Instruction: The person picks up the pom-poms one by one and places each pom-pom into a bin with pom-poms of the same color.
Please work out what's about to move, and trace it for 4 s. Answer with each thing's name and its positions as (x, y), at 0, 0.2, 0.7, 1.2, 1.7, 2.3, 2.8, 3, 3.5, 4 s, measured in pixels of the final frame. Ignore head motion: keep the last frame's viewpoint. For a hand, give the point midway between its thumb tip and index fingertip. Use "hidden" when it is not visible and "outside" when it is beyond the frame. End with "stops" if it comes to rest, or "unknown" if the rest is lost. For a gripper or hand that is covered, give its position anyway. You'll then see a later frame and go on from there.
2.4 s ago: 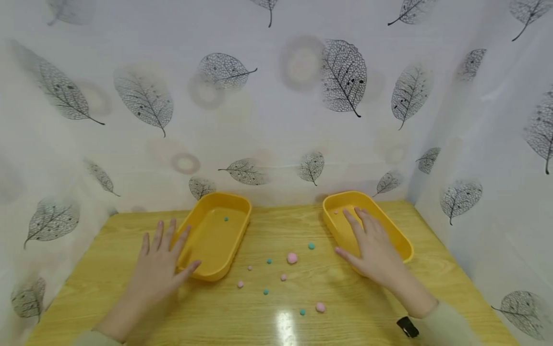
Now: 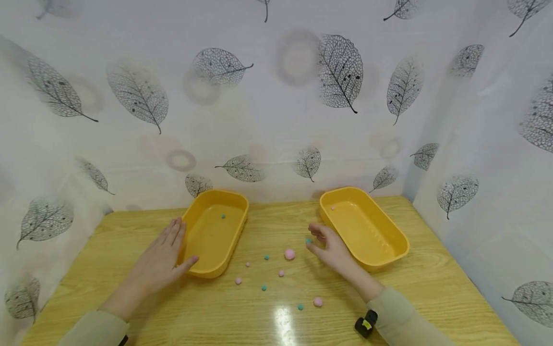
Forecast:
larger teal pom-pom: (308, 241) (308, 241) (308, 241) (309, 242) (308, 241) (304, 240) (295, 235) (288, 229) (270, 217) (254, 211)
right hand: (308, 235) (307, 237) (307, 239) (306, 242) (306, 243) (303, 242) (293, 236) (288, 230) (268, 218) (252, 211)

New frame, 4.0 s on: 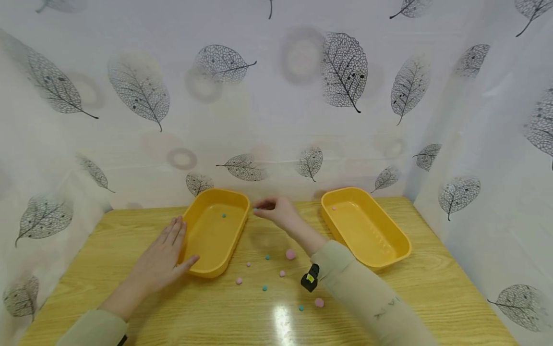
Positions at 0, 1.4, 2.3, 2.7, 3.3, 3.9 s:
larger teal pom-pom: (256, 210) (230, 214) (206, 267) stops
right hand: (253, 210) (228, 214) (228, 216) (233, 214) (248, 215) (258, 225)

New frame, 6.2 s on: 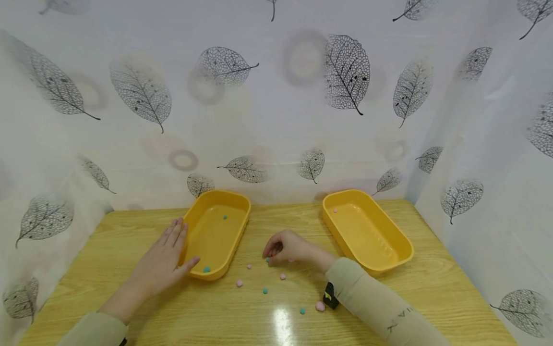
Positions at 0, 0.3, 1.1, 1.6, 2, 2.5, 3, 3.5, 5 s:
small teal pom-pom: (268, 259) (268, 259) (268, 258) (267, 253) (265, 239) (257, 228) (246, 220) (236, 217) (228, 223)
right hand: (265, 261) (265, 263) (266, 261) (265, 255) (263, 241) (254, 229) (244, 222) (234, 218) (226, 225)

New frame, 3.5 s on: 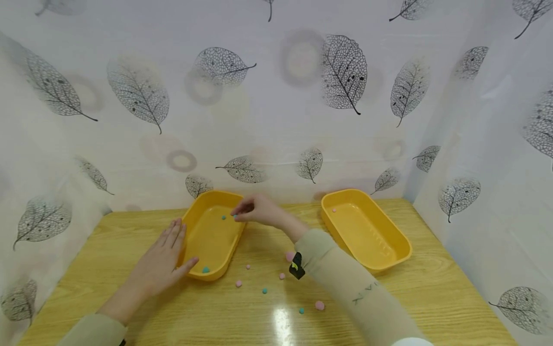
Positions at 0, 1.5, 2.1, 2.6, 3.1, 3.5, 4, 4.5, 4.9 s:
small teal pom-pom: (235, 217) (226, 224) (226, 224) (227, 253) stops
right hand: (233, 218) (224, 225) (225, 224) (226, 223) (231, 225) (237, 227) (248, 233) (255, 245) (259, 260)

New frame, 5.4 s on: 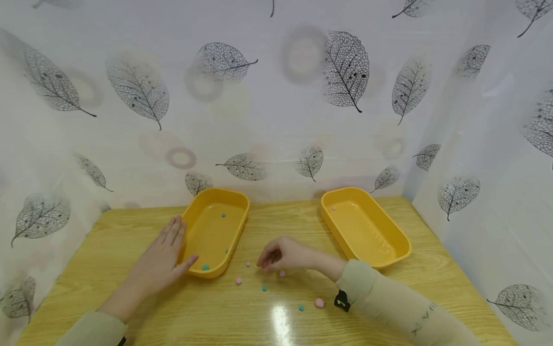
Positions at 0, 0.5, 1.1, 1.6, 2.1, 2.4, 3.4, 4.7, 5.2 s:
small teal pom-pom: (264, 288) (264, 288) (264, 288) (264, 288) (264, 288) (264, 288) (261, 288) (258, 265) (250, 255)
right hand: (261, 270) (259, 283) (260, 289) (261, 291) (261, 293) (261, 292) (260, 291) (257, 266) (251, 255)

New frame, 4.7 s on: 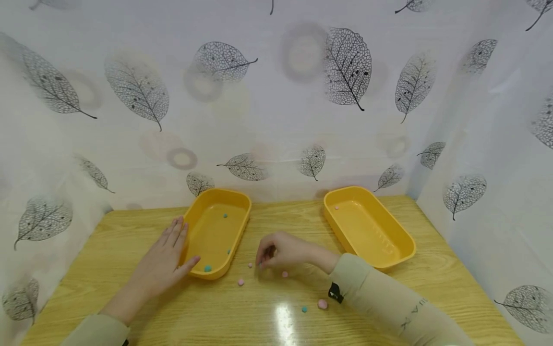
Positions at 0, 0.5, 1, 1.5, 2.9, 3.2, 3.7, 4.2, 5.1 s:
small teal pom-pom: (260, 266) (252, 256) (244, 248) (238, 237) (226, 215) (226, 217) (228, 219) (230, 247) (230, 247)
right hand: (259, 267) (252, 256) (243, 249) (239, 238) (225, 216) (226, 217) (226, 220) (226, 221) (233, 220)

